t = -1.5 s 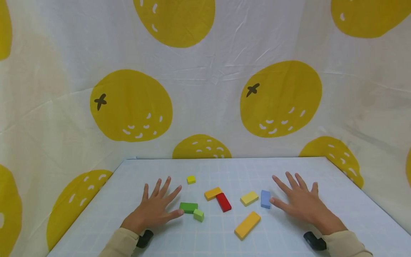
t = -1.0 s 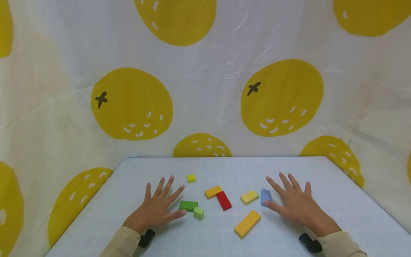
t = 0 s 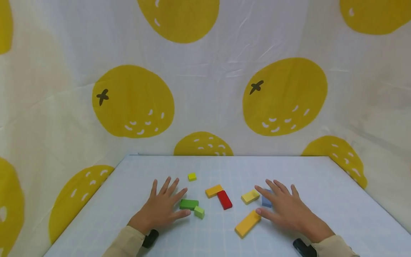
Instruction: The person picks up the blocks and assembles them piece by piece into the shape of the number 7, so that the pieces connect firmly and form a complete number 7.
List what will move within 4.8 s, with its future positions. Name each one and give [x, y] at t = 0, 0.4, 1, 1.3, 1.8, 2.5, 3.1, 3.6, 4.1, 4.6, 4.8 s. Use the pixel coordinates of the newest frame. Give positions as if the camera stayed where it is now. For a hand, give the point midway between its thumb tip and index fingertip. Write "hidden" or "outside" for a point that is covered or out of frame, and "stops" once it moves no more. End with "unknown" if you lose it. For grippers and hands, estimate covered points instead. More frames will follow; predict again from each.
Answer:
left hand: [187, 203] [189, 205] [197, 208] [202, 208] [219, 203] [226, 205] [227, 206] [229, 207] [228, 207] [229, 205] [231, 203]
right hand: [256, 201] [255, 207] [251, 211] [248, 215] [246, 220] [247, 224] [245, 224] [243, 223] [243, 225] [244, 228] [244, 228]

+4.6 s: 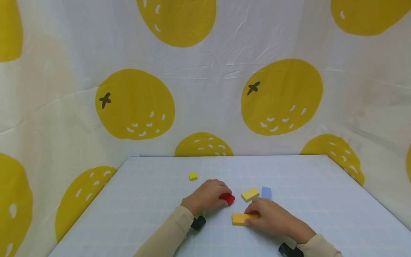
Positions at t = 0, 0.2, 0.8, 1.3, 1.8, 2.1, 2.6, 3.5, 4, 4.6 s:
long orange block: [246, 219] [246, 219] [244, 218] [243, 218] [243, 221] [242, 222] [240, 220] [233, 212] stops
red block: [227, 198] [228, 197] [223, 192] [218, 189] [216, 188] [215, 186] stops
left hand: [230, 202] [231, 201] [226, 196] [220, 193] [219, 192] [217, 190] [217, 188] stops
right hand: [244, 224] [244, 223] [243, 222] [239, 220] [238, 215] [237, 216] [236, 212] [231, 205] [233, 205] [236, 203]

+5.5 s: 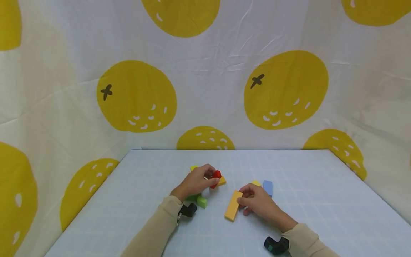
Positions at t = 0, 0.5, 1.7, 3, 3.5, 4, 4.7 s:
long orange block: [233, 206] [232, 207] [233, 216] [232, 223] stops
right hand: [238, 199] [235, 199] [234, 206] [233, 212] [232, 212] [233, 210] [245, 195]

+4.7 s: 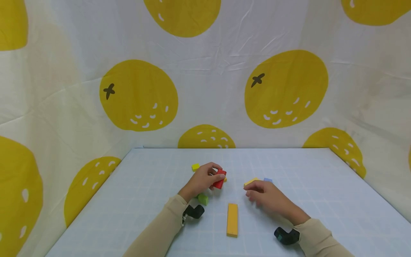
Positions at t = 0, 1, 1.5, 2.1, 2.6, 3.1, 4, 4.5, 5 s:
red block: [220, 179] [223, 183] [223, 183] [225, 182] [228, 183] [231, 184] [236, 190] [235, 192] [234, 193]
left hand: [223, 175] [223, 178] [223, 178] [226, 178] [228, 181] [231, 182] [237, 189] stops
right hand: [246, 192] [274, 180] [274, 182] [271, 184] [270, 185] stops

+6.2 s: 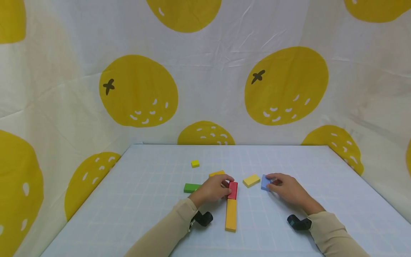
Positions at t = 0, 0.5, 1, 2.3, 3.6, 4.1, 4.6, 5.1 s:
left hand: [233, 189] [233, 189] [233, 190] [231, 189] [232, 208] [233, 211] stops

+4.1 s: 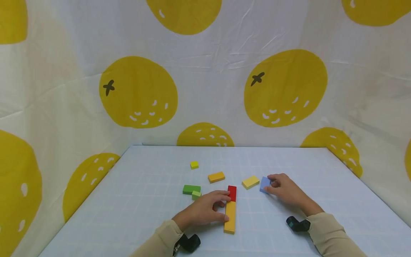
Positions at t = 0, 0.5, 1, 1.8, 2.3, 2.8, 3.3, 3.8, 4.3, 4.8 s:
light blue block: [265, 185] [266, 185] [266, 184] [264, 184] [262, 181] [254, 176] [246, 173] [242, 170] [238, 169] [235, 173]
right hand: [267, 185] [268, 185] [268, 184] [267, 181] [264, 177] [256, 172] [248, 169] [244, 166] [240, 166] [235, 169]

